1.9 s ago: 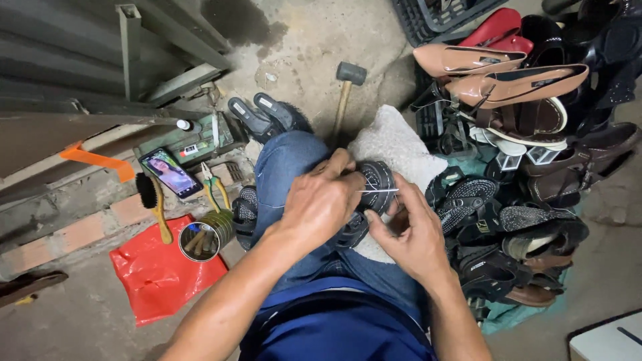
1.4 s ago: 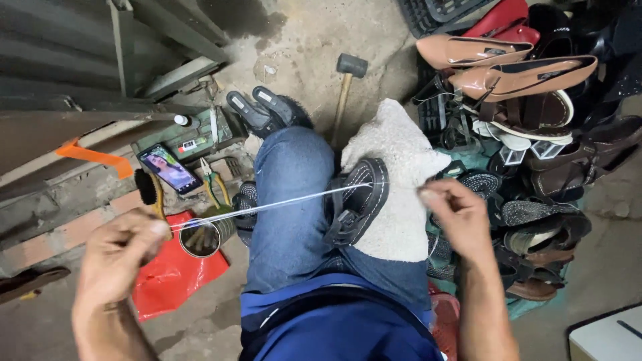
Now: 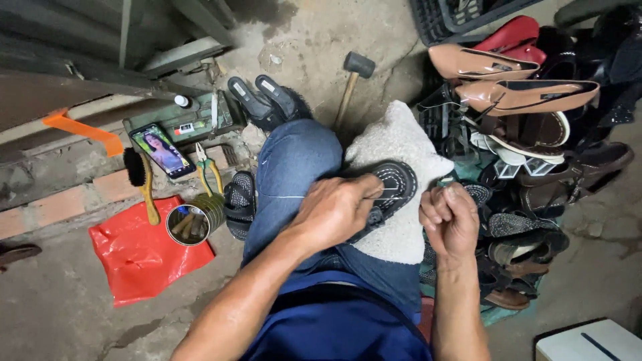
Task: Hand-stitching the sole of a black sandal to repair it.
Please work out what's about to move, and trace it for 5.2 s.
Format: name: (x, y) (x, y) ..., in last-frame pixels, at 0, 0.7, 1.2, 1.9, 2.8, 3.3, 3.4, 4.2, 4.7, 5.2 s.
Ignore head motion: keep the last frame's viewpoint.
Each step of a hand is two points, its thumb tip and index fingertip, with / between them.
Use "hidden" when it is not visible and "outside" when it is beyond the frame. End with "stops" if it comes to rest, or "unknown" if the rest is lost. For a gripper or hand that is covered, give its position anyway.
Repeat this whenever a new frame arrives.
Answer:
black sandal with white stitching: (375, 201) (368, 227) (447, 253) (474, 259) (468, 261) (459, 281) (451, 287) (364, 288) (368, 287) (370, 287)
stitching awl: (385, 189) (334, 244) (362, 258) (351, 196) (417, 225) (407, 224) (399, 226) hidden hidden hidden
white thread: (285, 197) (282, 193) (312, 195) (312, 195) (312, 195) (312, 195) (312, 195) (312, 195) (312, 195) (276, 193)
left hand: (372, 200)/(370, 207) (366, 244)/(349, 253) (398, 265)/(389, 275) (331, 247)/(333, 201) (380, 257)/(412, 229) (377, 253)/(406, 222) (372, 252)/(394, 224) (376, 241)/(376, 239) (362, 225)/(365, 245) (334, 238)/(360, 238)
right hand: (448, 192)/(448, 213) (414, 228)/(432, 195) (442, 280)/(472, 244) (511, 289)/(516, 251) (496, 286)/(491, 252) (466, 316)/(482, 267) (451, 323)/(476, 269) (388, 310)/(398, 297) (406, 245)/(404, 241) (405, 246)/(404, 230)

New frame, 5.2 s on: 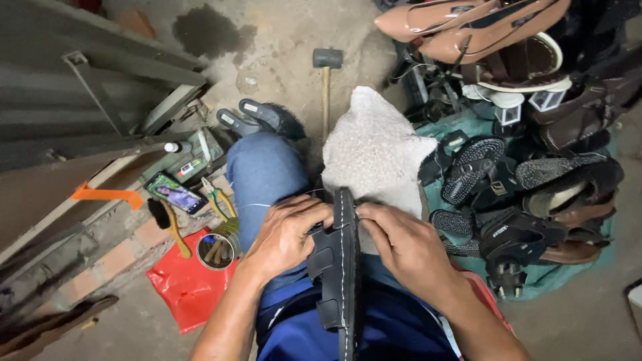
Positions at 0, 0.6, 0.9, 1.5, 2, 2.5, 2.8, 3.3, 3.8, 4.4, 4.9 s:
black sandal with white stitching: (340, 273) (321, 245) (318, 241) (326, 247) (329, 245) (334, 237) (350, 230) (368, 227) (378, 225) (383, 222) (360, 236)
stitching awl: hidden hidden hidden (262, 222) (292, 207) (301, 237) (304, 217) (309, 187) (306, 181) (280, 205) (149, 279)
white thread: (261, 205) (294, 212) (310, 215) (301, 207) (324, 198) (313, 208) (313, 191) (313, 164) (319, 172) (305, 188) (253, 227)
left hand: (302, 233)/(323, 228) (296, 201)/(297, 206) (300, 222)/(257, 228) (267, 226)/(269, 239) (287, 210)/(292, 194) (298, 233)/(286, 237) (298, 224)/(300, 230) (292, 185)/(293, 184) (293, 188)/(296, 182) (295, 207)/(289, 212) (144, 288)/(147, 283)
right hand: (366, 225)/(361, 210) (351, 206)/(322, 193) (346, 203)/(321, 190) (390, 267)/(406, 274) (343, 334)/(375, 237) (356, 268)/(355, 215) (376, 250)/(362, 232) (405, 246)/(382, 238) (413, 244)/(392, 236) (417, 257)/(400, 231) (376, 284)/(374, 235)

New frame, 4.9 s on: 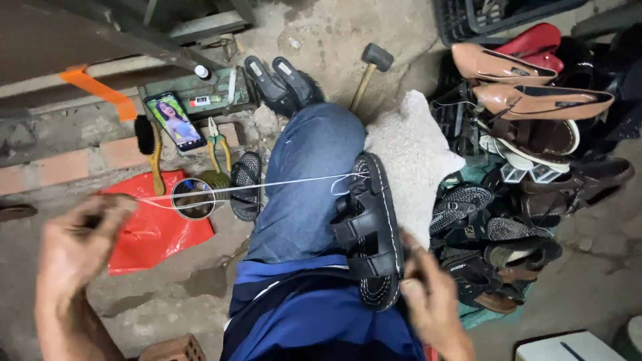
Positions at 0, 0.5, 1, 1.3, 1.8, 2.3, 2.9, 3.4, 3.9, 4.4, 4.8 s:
black sandal with white stitching: (373, 231) (375, 233) (378, 226) (375, 230) (374, 234) (376, 236) (413, 237) (416, 244) (419, 248) (390, 253) (323, 254)
stitching awl: (138, 200) (206, 185) (355, 191) (357, 197) (357, 195) (351, 197) (376, 203) (390, 202) (394, 194) (381, 197) (371, 199)
white thread: (256, 186) (301, 178) (295, 173) (290, 171) (404, 218) (299, 180) stops
left hand: (131, 208)/(134, 203) (215, 187)/(210, 173) (344, 190)/(350, 188) (336, 197)/(359, 173) (342, 194)/(360, 174) (352, 197)/(361, 170) (339, 231)/(367, 204) (359, 231)/(379, 205) (362, 221)/(386, 199) (372, 201)/(381, 197) (335, 195)/(328, 206)
right hand: (407, 279)/(406, 234) (480, 239)/(487, 252) (382, 209)/(389, 189) (395, 217)/(405, 208) (448, 232)/(436, 242) (364, 307)/(385, 267) (473, 267)/(457, 246) (481, 272)/(465, 250) (457, 299)/(434, 275) (396, 289)/(446, 241) (354, 285)/(393, 247)

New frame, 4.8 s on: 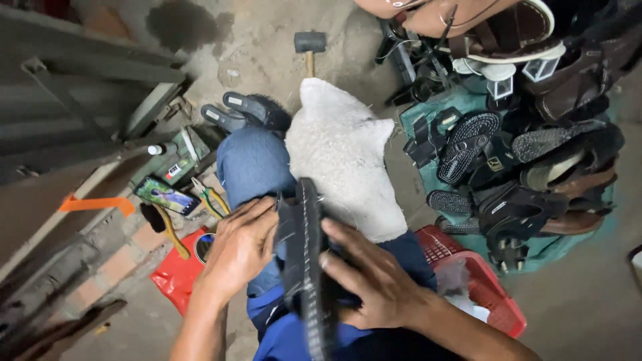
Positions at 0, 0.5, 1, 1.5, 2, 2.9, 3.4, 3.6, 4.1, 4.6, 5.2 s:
black sandal with white stitching: (306, 271) (312, 268) (322, 264) (325, 248) (335, 248) (345, 227) (358, 219) (358, 219) (352, 223) (355, 217) (349, 225)
stitching awl: (317, 206) (312, 211) (319, 208) (285, 216) (254, 223) (274, 245) (265, 199) (284, 212) (158, 283) hidden hidden
white thread: (292, 195) (292, 195) (343, 199) (317, 207) (292, 214) (328, 204) (275, 190) (270, 193) (264, 220) (280, 206) (280, 206)
left hand: (275, 221)/(270, 235) (271, 224)/(270, 238) (286, 219)/(281, 233) (289, 208)/(282, 213) (263, 220)/(249, 234) (288, 239)/(272, 252) (289, 194)/(289, 181) (294, 211)/(288, 207) (157, 290)/(160, 285) (298, 224)/(290, 185) (292, 216)/(282, 232)
right hand: (319, 302)/(324, 258) (340, 214)/(336, 198) (334, 209)/(323, 201) (339, 209)/(302, 194) (346, 241)/(338, 228) (369, 267)/(369, 214) (399, 247)/(421, 272) (397, 250)/(418, 278) (439, 226)/(439, 237) (367, 209)/(365, 185) (341, 239)/(348, 221)

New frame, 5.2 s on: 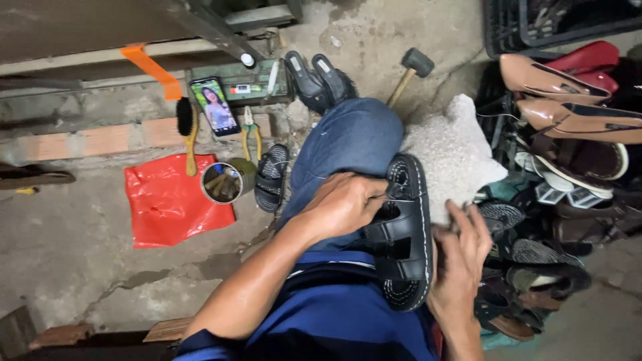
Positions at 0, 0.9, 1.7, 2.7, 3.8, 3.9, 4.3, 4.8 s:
black sandal with white stitching: (403, 233) (411, 229) (442, 247) (425, 253) (365, 245) (368, 247) (385, 244) (398, 238)
stitching awl: hidden (389, 208) (422, 207) hidden (384, 199) (384, 198) hidden hidden
white thread: (323, 178) (323, 178) (323, 178) hidden (366, 214) (372, 233) (374, 208) (366, 201)
left hand: (380, 197)/(366, 206) (388, 208)/(401, 178) (382, 234)/(413, 210) (378, 208)/(398, 204) (356, 196)/(349, 212) (357, 197)/(347, 210) (376, 196)/(356, 210) (381, 200)/(367, 196)
right hand: (421, 242)/(430, 230) (428, 287)/(433, 267) (502, 287)/(489, 283) (421, 305)/(460, 249) (435, 227)/(434, 228) (444, 249)/(440, 250) (425, 213)/(422, 196) (439, 222)/(419, 187)

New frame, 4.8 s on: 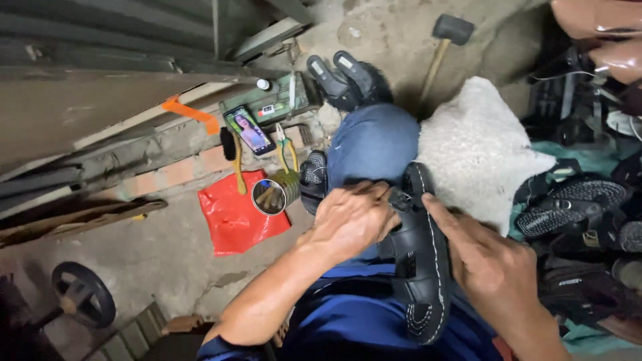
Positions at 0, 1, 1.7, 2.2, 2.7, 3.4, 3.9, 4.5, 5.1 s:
black sandal with white stitching: (419, 253) (409, 252) (452, 245) (449, 236) (412, 229) (459, 220) (500, 223) (502, 231) (465, 249)
stitching awl: hidden (349, 217) (406, 226) (358, 222) (195, 220) (308, 192) (426, 204) (435, 202) hidden
white thread: (404, 204) (378, 191) (391, 188) (402, 198) (296, 194) (369, 187) (369, 187) (369, 187) hidden
left hand: (399, 211)/(384, 208) (355, 222)/(365, 208) (404, 209)/(380, 224) (384, 230)/(378, 233) (190, 231)/(194, 218) (300, 228)/(301, 200) (390, 232)/(415, 221) (399, 226)/(429, 217) (403, 211)/(409, 216)
right hand: (466, 233)/(430, 200) outside/(459, 263) (495, 297)/(474, 259) (488, 297)/(475, 291) (472, 288)/(473, 269) (464, 286)/(501, 277) (544, 268)/(569, 277) (557, 300)/(577, 276) (479, 326)/(501, 260)

